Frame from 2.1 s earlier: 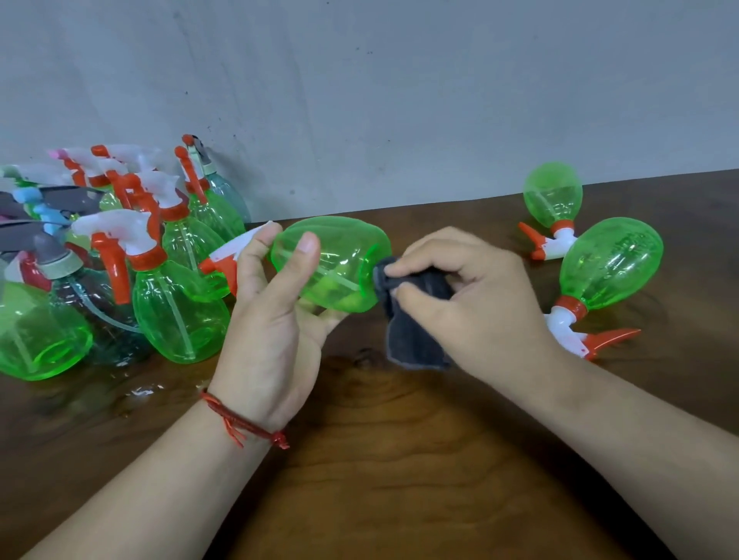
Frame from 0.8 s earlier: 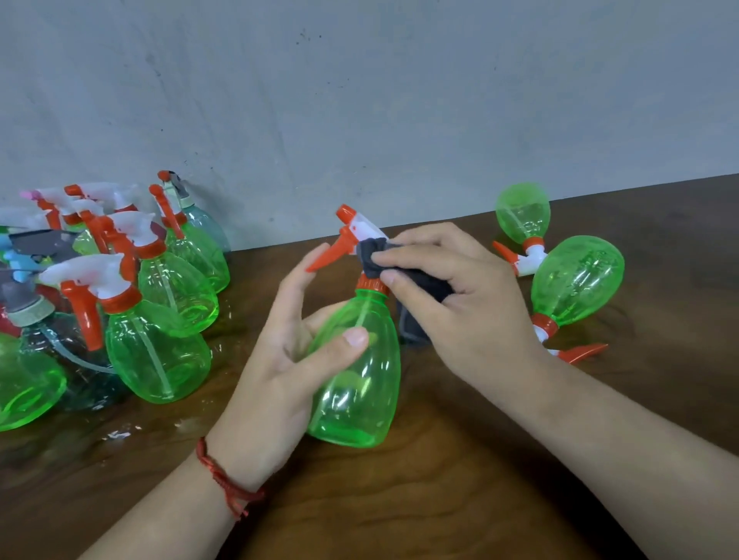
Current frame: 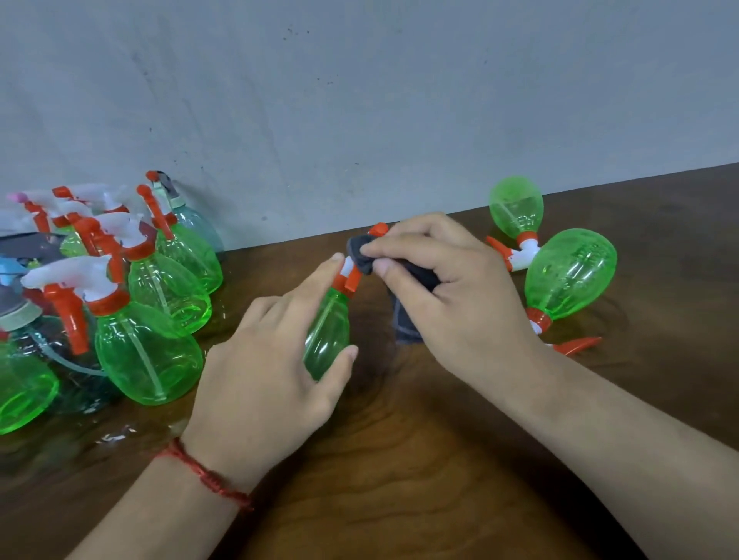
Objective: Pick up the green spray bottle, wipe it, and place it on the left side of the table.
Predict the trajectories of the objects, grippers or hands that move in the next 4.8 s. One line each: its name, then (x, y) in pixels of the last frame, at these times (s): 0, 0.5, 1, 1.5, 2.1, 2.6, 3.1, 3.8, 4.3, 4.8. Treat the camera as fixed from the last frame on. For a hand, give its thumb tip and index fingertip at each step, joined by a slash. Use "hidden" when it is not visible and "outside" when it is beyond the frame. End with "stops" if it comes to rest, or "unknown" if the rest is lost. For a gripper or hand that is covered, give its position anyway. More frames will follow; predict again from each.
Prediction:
green spray bottle: (330, 323) (341, 348) (345, 357) (337, 356) (312, 299) (314, 329) (307, 323) (337, 326) (340, 326) (367, 344)
dark gray cloth: (404, 283) (400, 277) (411, 278) (412, 287) (378, 329) (376, 332) (382, 320) (377, 310) (401, 279) (405, 266)
left hand: (356, 357)/(341, 253) (368, 358)/(339, 259) (351, 356)/(338, 259) (337, 348)/(328, 254) (282, 299)/(273, 264) (279, 269)/(338, 293) (323, 298)/(321, 283) (373, 368)/(346, 252) (363, 368)/(343, 255) (395, 396)/(375, 277)
right hand: (386, 260)/(368, 247) (399, 257)/(388, 239) (403, 246)/(392, 222) (406, 245)/(387, 229) (374, 294)/(353, 277) (363, 301)/(345, 284) (381, 286)/(365, 270) (361, 285)/(348, 268) (397, 246)/(390, 227) (394, 244)/(382, 226)

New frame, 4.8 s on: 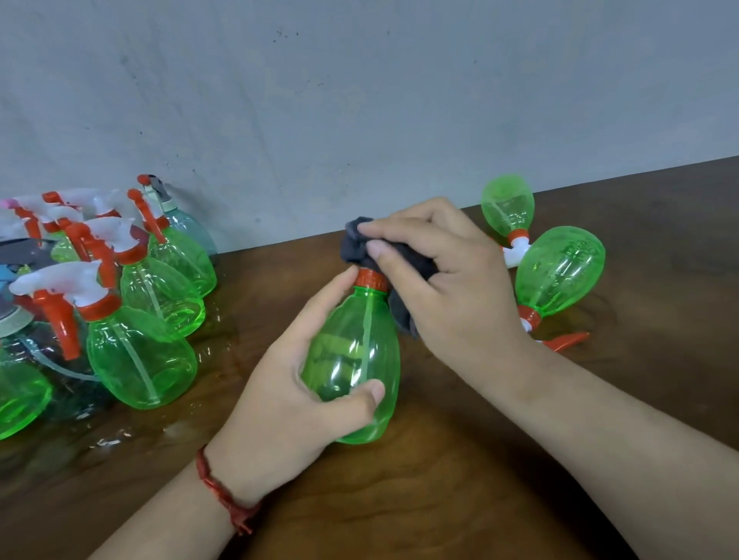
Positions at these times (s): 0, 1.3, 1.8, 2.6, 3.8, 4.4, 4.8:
green spray bottle: (356, 344) (278, 295) (309, 283) outside outside stops
dark gray cloth: (395, 266) (389, 347) (372, 338) outside (289, 423) (586, 329) (638, 324)
left hand: (386, 394)/(366, 277) (290, 328)/(258, 227) (278, 285)/(250, 265) outside (232, 411)/(218, 343) (550, 281)/(542, 300) (587, 248)/(591, 259)
right hand: (384, 244)/(372, 227) (360, 304)/(358, 307) (351, 309)/(350, 291) outside (289, 363)/(266, 357) (621, 267)/(571, 274) (641, 284)/(620, 265)

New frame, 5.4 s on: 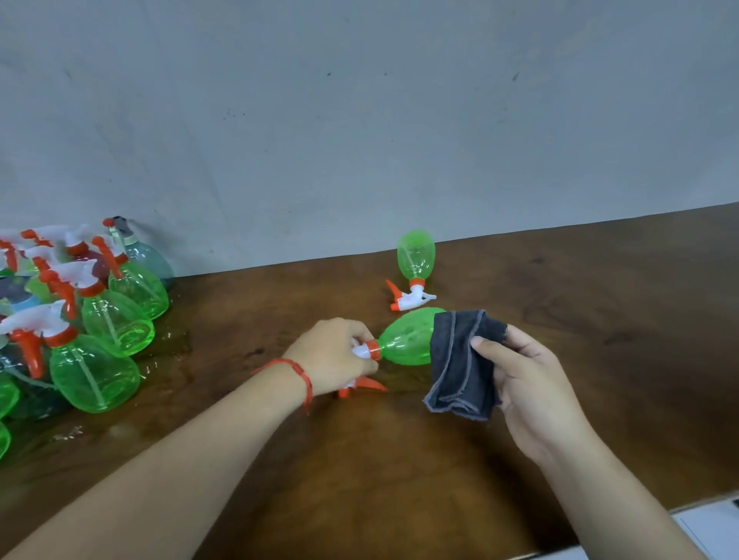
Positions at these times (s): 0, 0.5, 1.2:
dark gray cloth: (464, 364) (362, 374) (304, 374)
green spray bottle: (402, 341) (234, 366) (238, 352)
left hand: (371, 365)/(371, 352) (261, 325)/(263, 324) (200, 380)/(210, 347)
right hand: (476, 343)/(465, 325) (372, 351)/(360, 335) (312, 352)/(299, 340)

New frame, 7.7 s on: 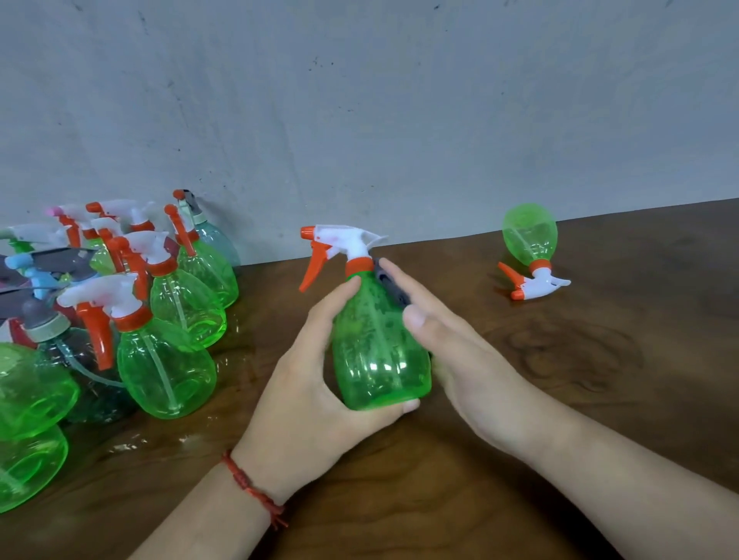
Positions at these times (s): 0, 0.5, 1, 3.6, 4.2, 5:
dark gray cloth: hidden hidden (349, 339) (394, 355) (407, 333) (370, 367)
green spray bottle: hidden hidden (303, 302) (337, 316) (346, 322) (307, 296)

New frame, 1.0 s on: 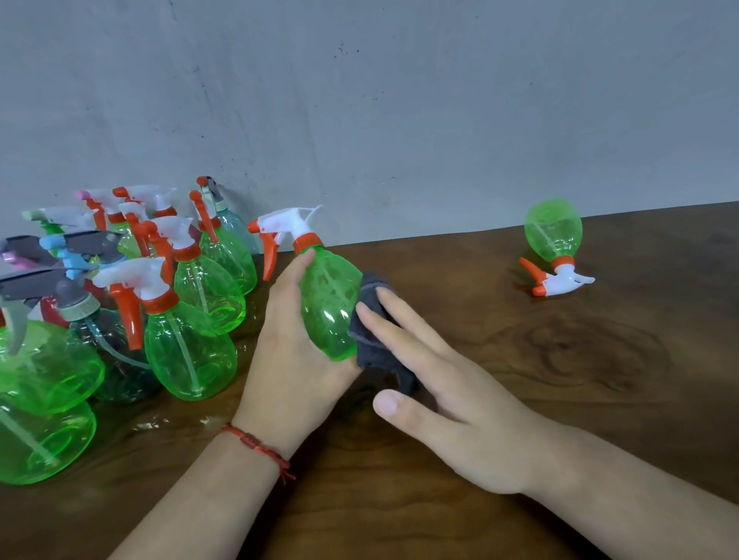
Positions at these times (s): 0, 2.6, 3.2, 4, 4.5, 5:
dark gray cloth: (376, 329) (419, 347) (432, 326) (395, 357) (429, 313) (439, 308)
green spray bottle: (328, 291) (364, 306) (371, 313) (335, 285) (349, 303) (362, 320)
left hand: (382, 342)/(320, 250) (404, 339)/(350, 259) (374, 309)/(359, 267) (371, 313)/(348, 257) (376, 323)/(367, 261) (388, 333)/(325, 241)
right hand: (374, 392)/(367, 303) (406, 329)/(398, 275) (425, 314)/(412, 263) (444, 285)/(372, 297) (440, 285)/(404, 270) (459, 281)/(438, 247)

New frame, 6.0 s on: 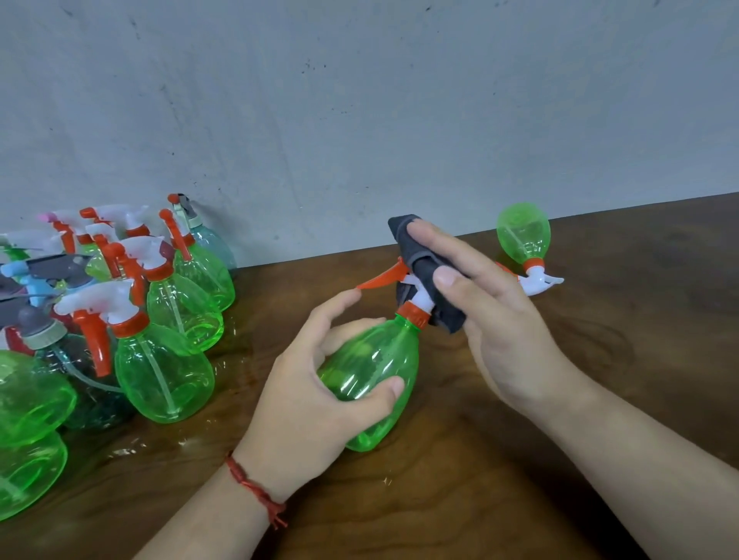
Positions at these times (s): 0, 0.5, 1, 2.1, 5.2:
dark gray cloth: (427, 272) (447, 250) (416, 306) (403, 321) (404, 389)
green spray bottle: (375, 367) (372, 355) (350, 346) (343, 331) (330, 330)
left hand: (400, 384)/(363, 295) (391, 368)/(349, 295) (367, 351)/(327, 295) (359, 335)/(331, 294) (309, 305)/(315, 305)
right hand: (433, 277)/(411, 232) (456, 263)/(455, 211) (427, 281)/(406, 263) (412, 335)/(389, 273) (406, 359)/(357, 304)

